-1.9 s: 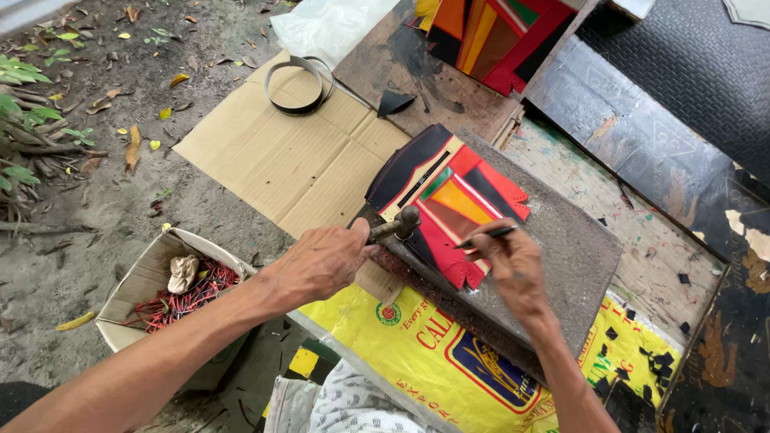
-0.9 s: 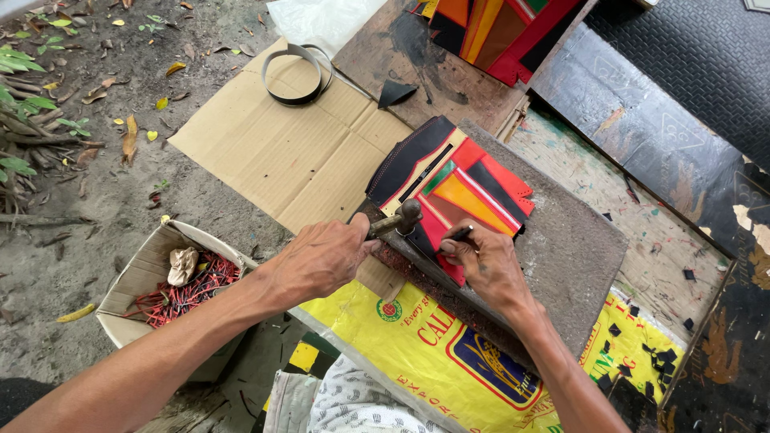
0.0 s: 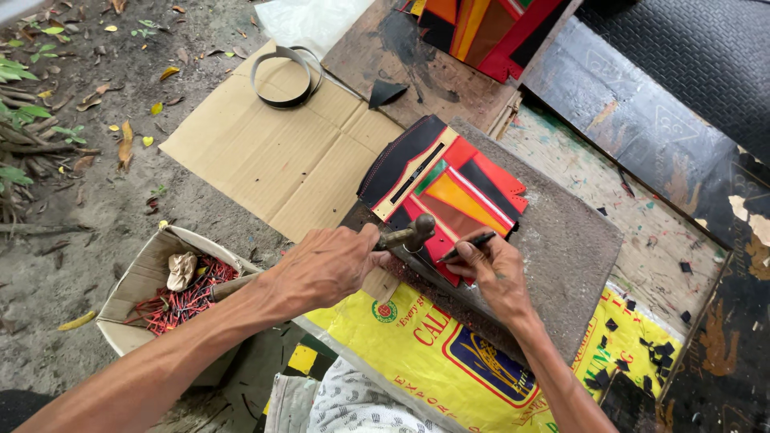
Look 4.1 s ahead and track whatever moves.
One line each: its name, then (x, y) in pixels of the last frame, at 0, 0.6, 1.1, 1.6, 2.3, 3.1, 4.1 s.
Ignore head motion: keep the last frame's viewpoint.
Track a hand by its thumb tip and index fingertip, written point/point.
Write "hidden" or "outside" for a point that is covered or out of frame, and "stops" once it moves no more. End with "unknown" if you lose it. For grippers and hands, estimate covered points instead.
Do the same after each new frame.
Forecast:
ball-peen hammer: (395, 238) (399, 244) (399, 244) (428, 216) (431, 223) (437, 161) (399, 234)
thin metal hole punch: (468, 247) (467, 244) (464, 248) (457, 246) (447, 239) (445, 242) (457, 240)
left hand: (387, 258)/(358, 249) (388, 262)/(365, 252) (388, 262)/(364, 253) (415, 241)/(391, 233) (414, 242)/(392, 238) (440, 205)/(428, 195) (391, 255)/(364, 247)
right hand: (464, 245)/(459, 248) (459, 248)/(456, 249) (459, 251)/(454, 256) (458, 250)/(450, 251) (440, 246)/(445, 245) (439, 247)/(443, 244) (454, 245)/(449, 246)

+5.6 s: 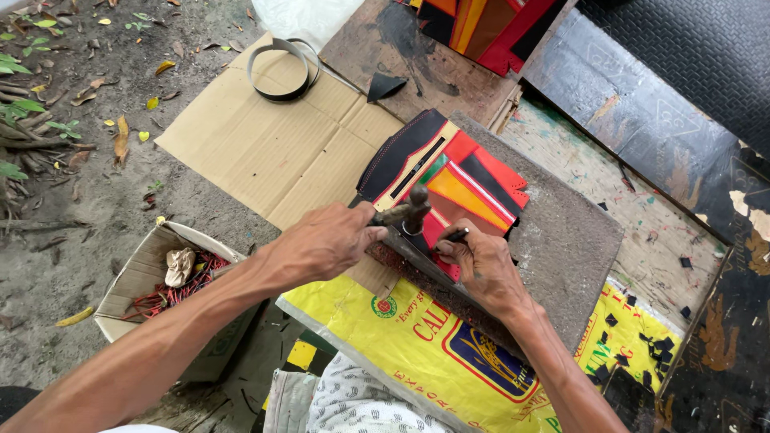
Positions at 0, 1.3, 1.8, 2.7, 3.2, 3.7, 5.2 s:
ball-peen hammer: (390, 216) (413, 219) (391, 214) (417, 226) (419, 212) (381, 226) (372, 214)
thin metal hole punch: (452, 238) (442, 237) (432, 230) (436, 240) (434, 241) (433, 236) (450, 230)
left hand: (383, 231)/(358, 227) (402, 242)/(373, 229) (378, 234)/(349, 227) (406, 248)/(378, 237) (400, 241)/(372, 230) (368, 250)/(340, 242) (369, 233)/(342, 235)
right hand: (451, 243)/(446, 242) (441, 239)/(443, 238) (429, 240)/(428, 230) (430, 247)/(433, 238) (428, 248)/(434, 242) (427, 243)/(434, 238) (447, 232)/(444, 234)

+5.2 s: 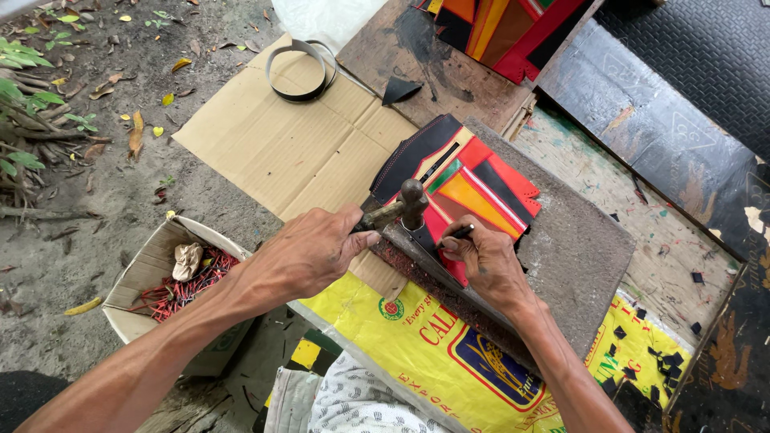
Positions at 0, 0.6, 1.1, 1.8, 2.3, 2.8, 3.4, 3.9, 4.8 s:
ball-peen hammer: (379, 216) (437, 214) (444, 215) (461, 192) (392, 209) (389, 219) (390, 221) (438, 192) (373, 200)
thin metal hole punch: (456, 236) (450, 238) (449, 236) (445, 233) (442, 231) (457, 225) (450, 228) (443, 229) (441, 227)
left hand: (375, 235)/(348, 237) (415, 243)/(394, 231) (426, 243)/(395, 228) (433, 229)/(402, 217) (382, 232)/(356, 224) (381, 238)/(356, 232) (381, 241)/(356, 236) (418, 228)/(397, 220) (369, 224)/(347, 227)
right hand: (453, 238)/(450, 240) (448, 245)/(447, 241) (447, 243)/(444, 234) (439, 239)/(436, 232) (439, 239)/(439, 229) (447, 228)/(448, 228) (449, 230)/(443, 230) (438, 233)/(440, 227) (437, 234)/(437, 230)

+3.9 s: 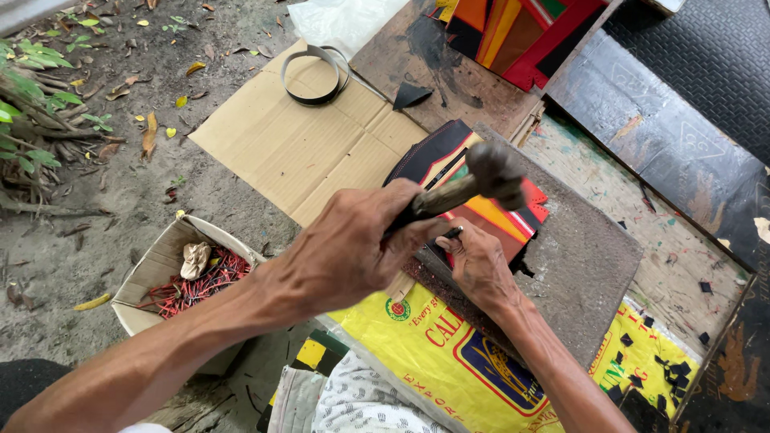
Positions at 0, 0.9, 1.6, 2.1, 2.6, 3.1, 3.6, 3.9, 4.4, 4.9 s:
ball-peen hammer: (445, 197) (379, 204) (359, 139) (368, 151) (372, 155) (374, 154) (376, 153) (374, 147) (407, 188) (458, 207)
thin metal hole punch: (449, 235) (447, 233) (473, 302) (492, 248) (470, 254) (465, 254) (465, 253) (467, 250) (458, 245) hidden
multicolored patchwork leather panel: (466, 202) (466, 202) (458, 193) (461, 192) (463, 191) stops
left hand: (425, 233)/(403, 224) (375, 228)/(353, 231) (391, 161)/(366, 159) (401, 180)/(377, 172) (401, 182)/(380, 173) (405, 182)/(383, 174) (405, 180)/(384, 173) (400, 174)/(379, 173) (410, 211)/(381, 221) (438, 245)/(405, 231)
right hand: (444, 239)/(446, 232) (442, 240)/(442, 236) (467, 300)/(458, 300) (494, 245)/(488, 244) (465, 251)/(459, 251) (450, 256)/(452, 255) (454, 255)/(452, 252) (452, 253)/(454, 250) (448, 248)/(448, 244) (446, 244)/(441, 231)

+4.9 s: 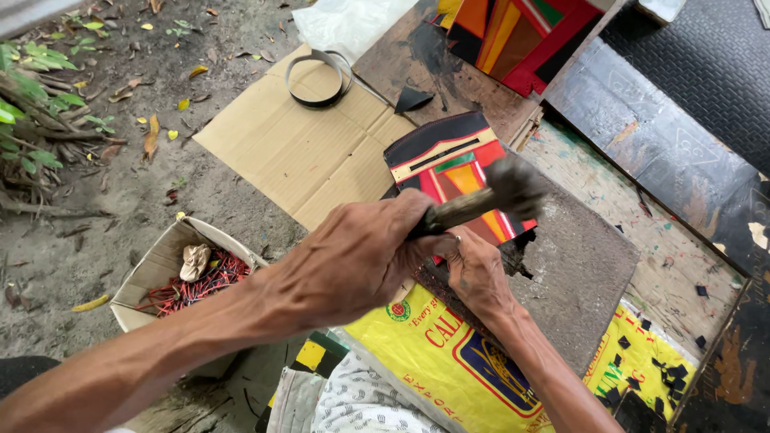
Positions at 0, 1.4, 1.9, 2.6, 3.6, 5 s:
ball-peen hammer: (457, 210) (408, 223) (408, 229) (404, 221) (429, 206) (427, 147)
thin metal hole punch: hidden (459, 244) (495, 228) (466, 244) (456, 241) (439, 234)
left hand: (437, 248)/(405, 234) (400, 239)/(376, 232) (399, 245)/(376, 237) (396, 240)/(372, 235) (416, 232)/(392, 225) (446, 189)/(427, 191)
right hand: (445, 248)/(440, 236) (447, 245)/(454, 246) (485, 226)/(483, 221) (457, 248)/(454, 246) (445, 243)/(448, 239) (431, 238)/(436, 234)

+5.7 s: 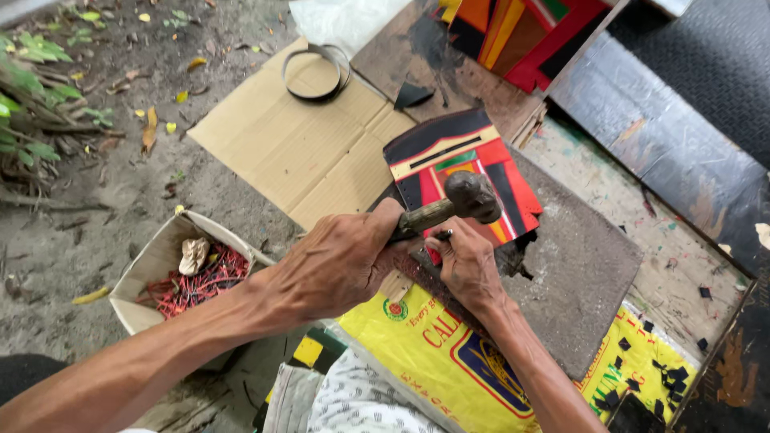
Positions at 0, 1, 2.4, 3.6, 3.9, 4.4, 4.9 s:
ball-peen hammer: (425, 218) (405, 151) (430, 197) (421, 188) (410, 167) (412, 183) (449, 193)
thin metal hole punch: (442, 236) (582, 237) (504, 193) (465, 226) (461, 225) (457, 226) (450, 216)
multicolored patchwork leather panel: (463, 185) (480, 205) (501, 235) (509, 218) (503, 216) stops
left hand: (410, 241)/(388, 221) (420, 175)/(409, 166) (415, 245)/(429, 204) (427, 230)/(410, 200) (411, 200)/(392, 189) (415, 205)/(387, 206) (434, 225)/(407, 209)
right hand: (432, 239)/(436, 234) (565, 234)/(557, 244) (503, 187)/(491, 191) (460, 229)/(454, 230) (456, 227)/(450, 228) (445, 233)/(446, 227) (442, 222)/(436, 220)

